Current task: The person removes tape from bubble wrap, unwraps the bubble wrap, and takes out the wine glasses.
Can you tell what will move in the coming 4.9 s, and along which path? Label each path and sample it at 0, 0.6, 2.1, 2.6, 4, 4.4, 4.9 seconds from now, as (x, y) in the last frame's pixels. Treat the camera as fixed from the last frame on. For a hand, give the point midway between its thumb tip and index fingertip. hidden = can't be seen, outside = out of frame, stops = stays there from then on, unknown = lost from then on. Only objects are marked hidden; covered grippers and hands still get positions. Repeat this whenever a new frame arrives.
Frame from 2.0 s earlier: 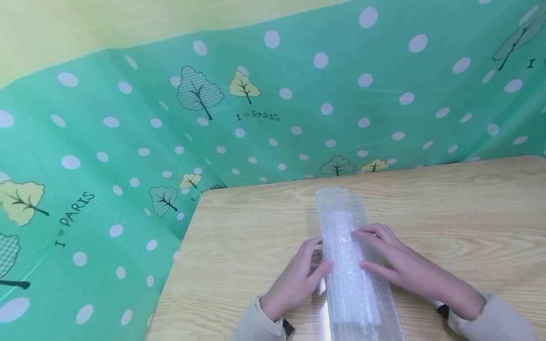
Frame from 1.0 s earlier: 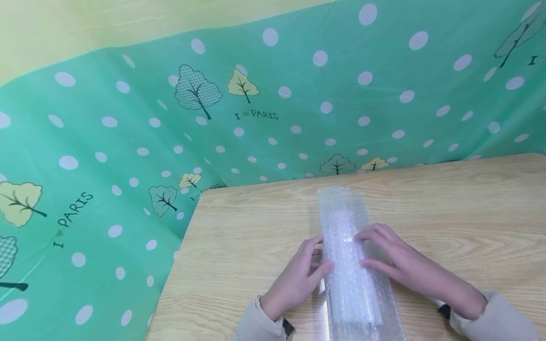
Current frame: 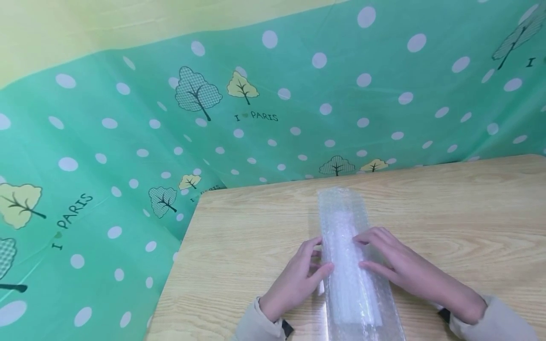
right hand: (355, 255) (356, 253) (356, 257) (354, 261) (359, 259) (363, 256) (368, 254)

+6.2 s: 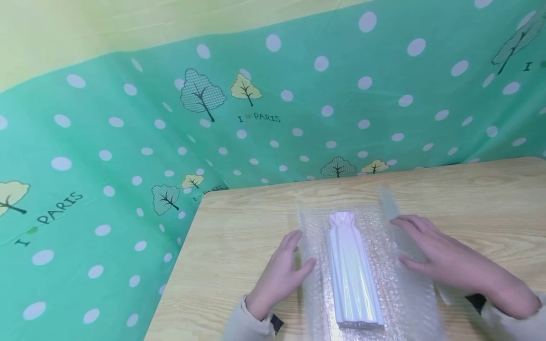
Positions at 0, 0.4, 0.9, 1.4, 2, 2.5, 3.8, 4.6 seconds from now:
left hand: (305, 246) (302, 247) (299, 250) (293, 250) (287, 250) (283, 251) (277, 250) (290, 247)
right hand: (393, 240) (403, 244) (413, 248) (420, 247) (432, 245) (443, 247) (449, 244) (410, 235)

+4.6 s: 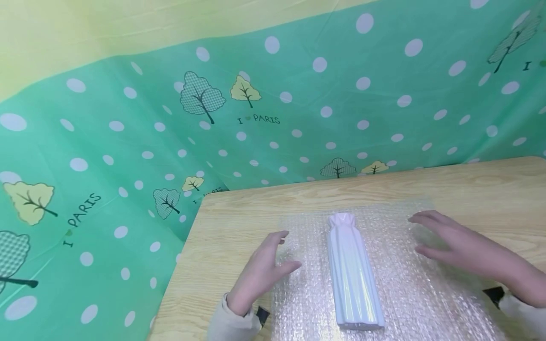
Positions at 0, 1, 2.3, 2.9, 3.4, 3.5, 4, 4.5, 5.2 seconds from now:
left hand: (291, 248) (314, 255) (333, 261) stops
right hand: (411, 236) (384, 237) (359, 237) (352, 243) stops

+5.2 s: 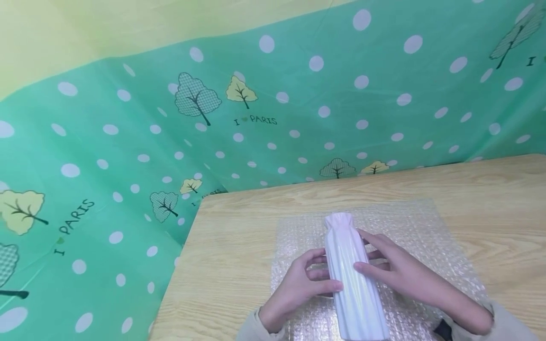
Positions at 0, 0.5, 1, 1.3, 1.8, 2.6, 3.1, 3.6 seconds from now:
white ribbed vase: (353, 277) (353, 274) (353, 272) (351, 268) (351, 260) (348, 244) stops
left hand: (335, 268) (335, 266) (334, 263) (332, 261) (336, 255) (335, 247) stops
right hand: (354, 246) (356, 244) (356, 244) (357, 243) (361, 239) (361, 236) (361, 238) (364, 239)

